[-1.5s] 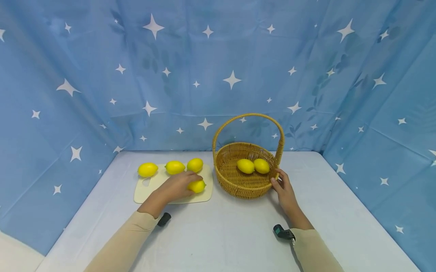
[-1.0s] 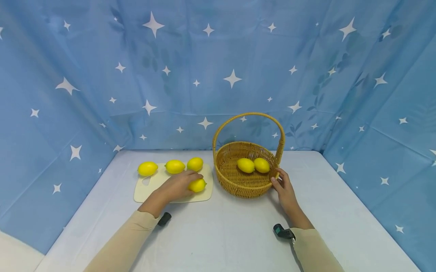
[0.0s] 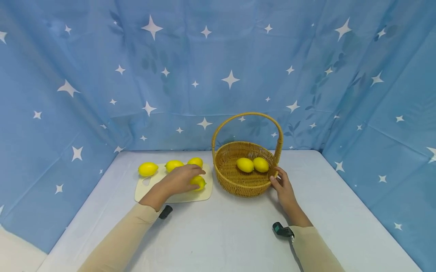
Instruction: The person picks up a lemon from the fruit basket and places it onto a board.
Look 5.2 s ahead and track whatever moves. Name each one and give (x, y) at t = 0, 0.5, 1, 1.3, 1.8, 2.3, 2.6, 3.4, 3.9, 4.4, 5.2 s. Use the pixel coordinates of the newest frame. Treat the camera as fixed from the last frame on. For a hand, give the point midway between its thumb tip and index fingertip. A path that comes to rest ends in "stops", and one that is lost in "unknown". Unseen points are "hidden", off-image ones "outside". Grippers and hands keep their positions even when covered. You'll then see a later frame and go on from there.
left hand: (205, 182) (226, 178) (239, 171) (246, 169) (256, 168) (255, 171) (255, 170) (252, 169) (251, 173) (251, 171) (247, 168)

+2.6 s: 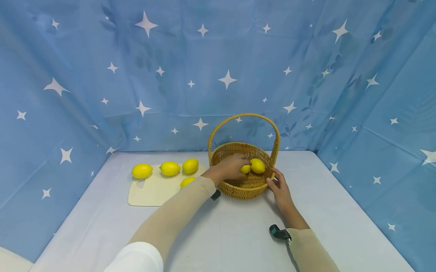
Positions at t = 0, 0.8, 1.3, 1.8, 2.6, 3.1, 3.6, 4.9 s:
yellow lemon: (245, 168) (243, 170) (243, 173) (243, 172) (238, 169) (236, 170) (236, 171) (196, 174)
left hand: (252, 172) (248, 171) (247, 175) (248, 173) (243, 170) (242, 171) (241, 172) (201, 177)

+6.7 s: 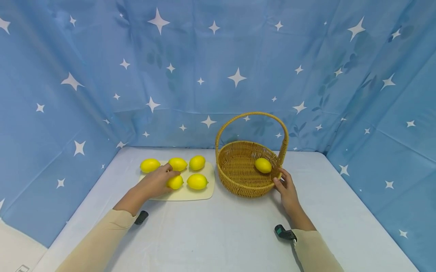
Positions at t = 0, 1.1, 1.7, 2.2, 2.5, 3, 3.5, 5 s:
left hand: (179, 183) (179, 184) (188, 177) (206, 176) (218, 176) (235, 177) (251, 176) (269, 169)

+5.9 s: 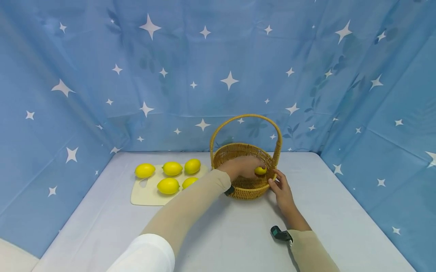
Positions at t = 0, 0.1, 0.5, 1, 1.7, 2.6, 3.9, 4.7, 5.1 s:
yellow lemon: (260, 169) (260, 169) (260, 170) (261, 168) (258, 174) (249, 172) (219, 167) (176, 173) (163, 177)
left hand: (265, 174) (265, 175) (267, 175) (265, 171) (263, 174) (253, 172) (223, 170) (179, 176) (166, 179)

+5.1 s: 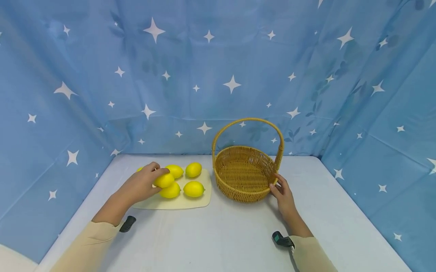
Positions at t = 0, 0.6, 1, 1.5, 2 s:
yellow lemon: (164, 180) (149, 186) (145, 189) stops
left hand: (167, 183) (153, 188) (149, 189) stops

